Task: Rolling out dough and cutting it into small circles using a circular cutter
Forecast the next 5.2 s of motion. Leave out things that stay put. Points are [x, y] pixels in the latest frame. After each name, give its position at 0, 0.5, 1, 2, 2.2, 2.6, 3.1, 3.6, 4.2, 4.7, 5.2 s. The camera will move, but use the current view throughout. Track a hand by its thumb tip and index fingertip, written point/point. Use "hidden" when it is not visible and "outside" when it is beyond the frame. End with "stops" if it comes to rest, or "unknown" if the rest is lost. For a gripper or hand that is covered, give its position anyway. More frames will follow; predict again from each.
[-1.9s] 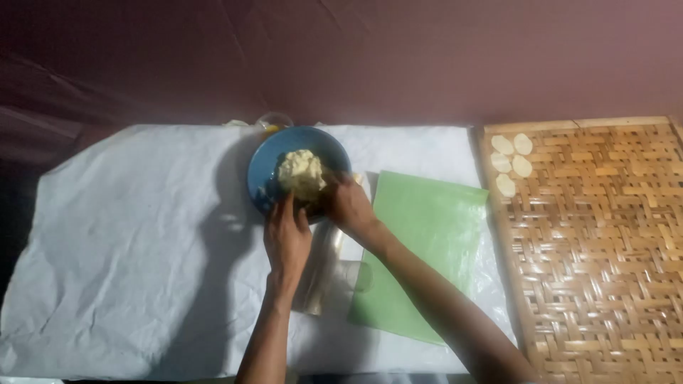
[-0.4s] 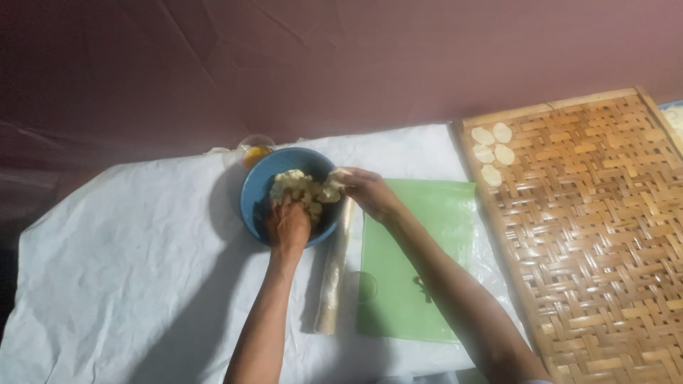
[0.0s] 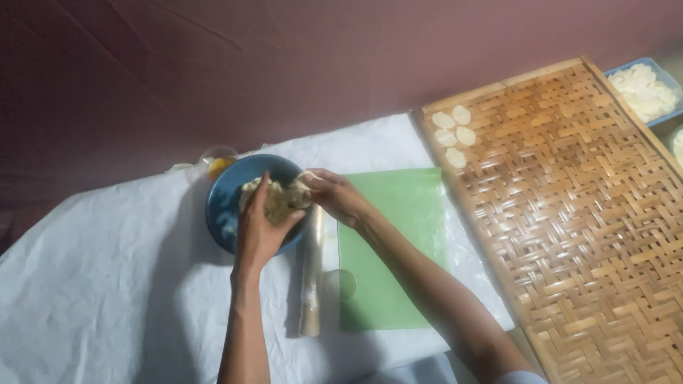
small piece of pale dough: [301, 191] [337, 184] [398, 275] [385, 283] [385, 289] [393, 291] [391, 294] [393, 295] [400, 294] [394, 278] [394, 278]
plastic-wrapped rolling pin: [312, 259] [312, 259] [308, 247] [288, 258] [288, 258] [288, 258] [288, 258] [293, 254] [315, 255] [408, 300] [400, 302]
clear plastic cup cutter: [338, 285] [338, 285] [332, 286] [304, 276] stops
left hand: [304, 215]/[268, 172] [271, 224]/[255, 217] [350, 309]/[333, 265] [378, 313]/[352, 287] [384, 315]/[359, 295] [387, 297]/[388, 291] [388, 307]/[391, 291] [295, 299]/[278, 281] [321, 311]/[296, 294] [376, 338]/[369, 304] [379, 308]/[358, 298]
right hand: [302, 176]/[297, 171] [324, 187]/[323, 179] [400, 285]/[400, 270] [392, 296]/[391, 285] [389, 311]/[390, 281] [404, 301]/[400, 293] [398, 302]/[389, 283] [402, 317]/[391, 295] [417, 304]/[407, 285] [440, 294]/[451, 270] [425, 287]/[423, 275]

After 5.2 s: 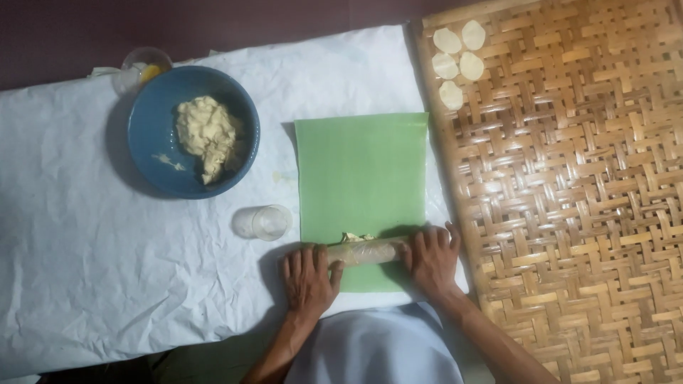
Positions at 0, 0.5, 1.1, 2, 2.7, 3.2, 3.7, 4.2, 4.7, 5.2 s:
plastic-wrapped rolling pin: [366, 253] [363, 223] [359, 237] [364, 226] [361, 270] [360, 244] [354, 249] [354, 220] [354, 221] [359, 233]
left hand: [341, 260]/[322, 245] [332, 195]/[308, 166] [332, 216]/[310, 185] [348, 222]/[326, 220] [326, 265]/[320, 259] [336, 206]/[304, 180] [339, 259]/[330, 234] [339, 202]/[322, 173] [350, 206]/[320, 173] [344, 199]/[323, 167]
right hand: [394, 245]/[395, 232] [398, 202]/[412, 154] [396, 213]/[401, 178] [390, 218]/[400, 209] [408, 252]/[405, 251] [418, 212]/[424, 190] [392, 241]/[402, 214] [392, 193]/[403, 163] [377, 201]/[408, 160] [388, 216]/[412, 182]

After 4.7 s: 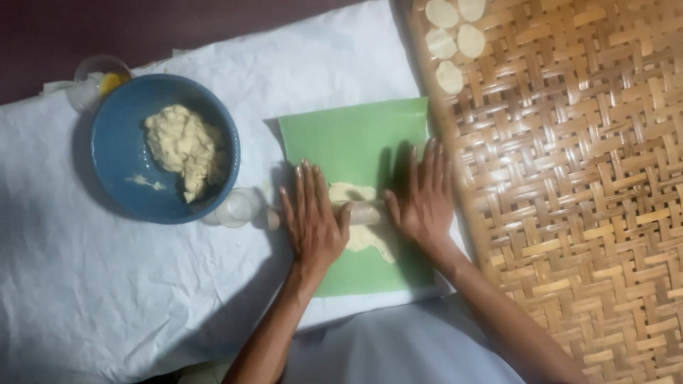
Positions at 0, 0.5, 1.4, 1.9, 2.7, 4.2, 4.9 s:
plastic-wrapped rolling pin: [359, 213] [364, 228] [365, 251] [367, 241] [363, 254] [358, 208] [366, 224]
green rolling mat: [360, 197] [360, 197] [360, 197] [360, 197] [360, 197] [360, 197] [375, 217]
left hand: [352, 200]/[318, 167] [345, 195]/[320, 162] [340, 247]/[321, 216] [347, 231]/[313, 200] [343, 267]/[327, 240] [341, 204]/[314, 173] [356, 240]/[339, 217]
right hand: [381, 192]/[413, 146] [394, 208]/[418, 170] [396, 242]/[407, 210] [396, 230]/[409, 197] [397, 260]/[410, 230] [383, 203]/[405, 167] [371, 155]/[373, 122]

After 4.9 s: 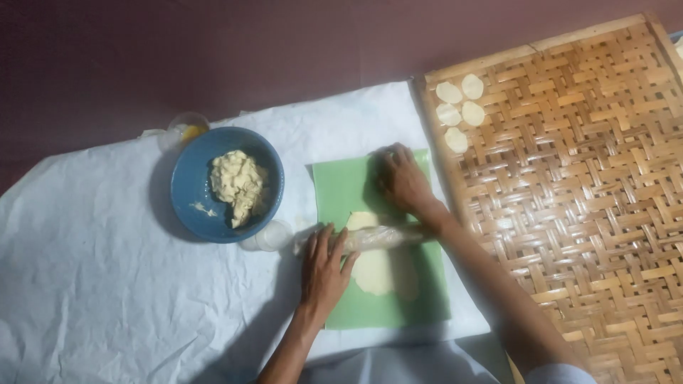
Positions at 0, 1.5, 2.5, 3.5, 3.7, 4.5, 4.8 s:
plastic-wrapped rolling pin: [369, 239] [368, 234] [367, 246] [393, 211] [400, 204] [371, 228] [369, 202]
green rolling mat: [379, 240] [375, 249] [375, 249] [375, 249] [375, 249] [378, 232] [377, 206]
left hand: [359, 253]/[346, 231] [352, 246]/[330, 220] [334, 254]/[336, 228] [397, 177]/[386, 144] [417, 165]/[397, 124] [347, 231]/[348, 203] [342, 213]/[339, 189]
right hand: [377, 185]/[380, 158] [389, 239]/[405, 205] [395, 262]/[402, 231] [427, 217]/[448, 192] [430, 210]/[452, 185] [426, 169]/[436, 165] [405, 137]/[407, 132]

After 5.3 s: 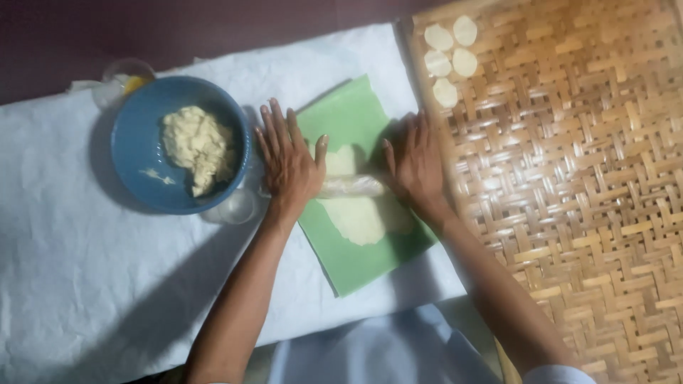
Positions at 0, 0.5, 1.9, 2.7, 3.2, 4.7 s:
plastic-wrapped rolling pin: [348, 187] [343, 195] [363, 237] [354, 279] [363, 238] [350, 243]
left hand: [325, 138]/[289, 112] [313, 178]/[298, 145] [346, 184]/[321, 163] [327, 296]/[312, 263] [347, 208]/[312, 174] [347, 242]/[328, 232]
right hand: [377, 144]/[403, 120] [378, 187]/[395, 154] [389, 198]/[413, 182] [386, 297]/[402, 259] [390, 206]/[411, 172] [389, 246]/[412, 210]

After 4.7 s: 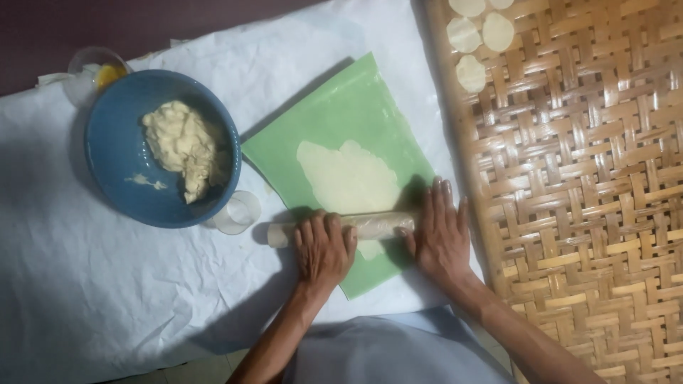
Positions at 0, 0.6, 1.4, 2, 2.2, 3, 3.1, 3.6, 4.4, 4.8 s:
plastic-wrapped rolling pin: [360, 227] [359, 185] [367, 158] [364, 153] [363, 142] [368, 205] [364, 210] [367, 266] [316, 256] [297, 262]
green rolling mat: [354, 175] [354, 175] [354, 175] [354, 175] [354, 175] [354, 175] [354, 175] [354, 175] [373, 166] [371, 189]
left hand: [357, 228]/[336, 216] [351, 148]/[315, 116] [357, 127]/[330, 87] [365, 130]/[328, 89] [360, 105]/[318, 64] [343, 138]/[305, 113] [343, 153]/[295, 126] [356, 272]/[332, 242] [309, 277]/[287, 260] [303, 279]/[281, 267]
right hand: [402, 228]/[428, 189] [399, 149]/[416, 109] [390, 140]/[411, 95] [385, 136]/[409, 86] [381, 112]/[405, 65] [388, 142]/[416, 106] [381, 162]/[412, 121] [402, 266]/[413, 226] [440, 206]/[447, 189] [235, 170]/[240, 171]

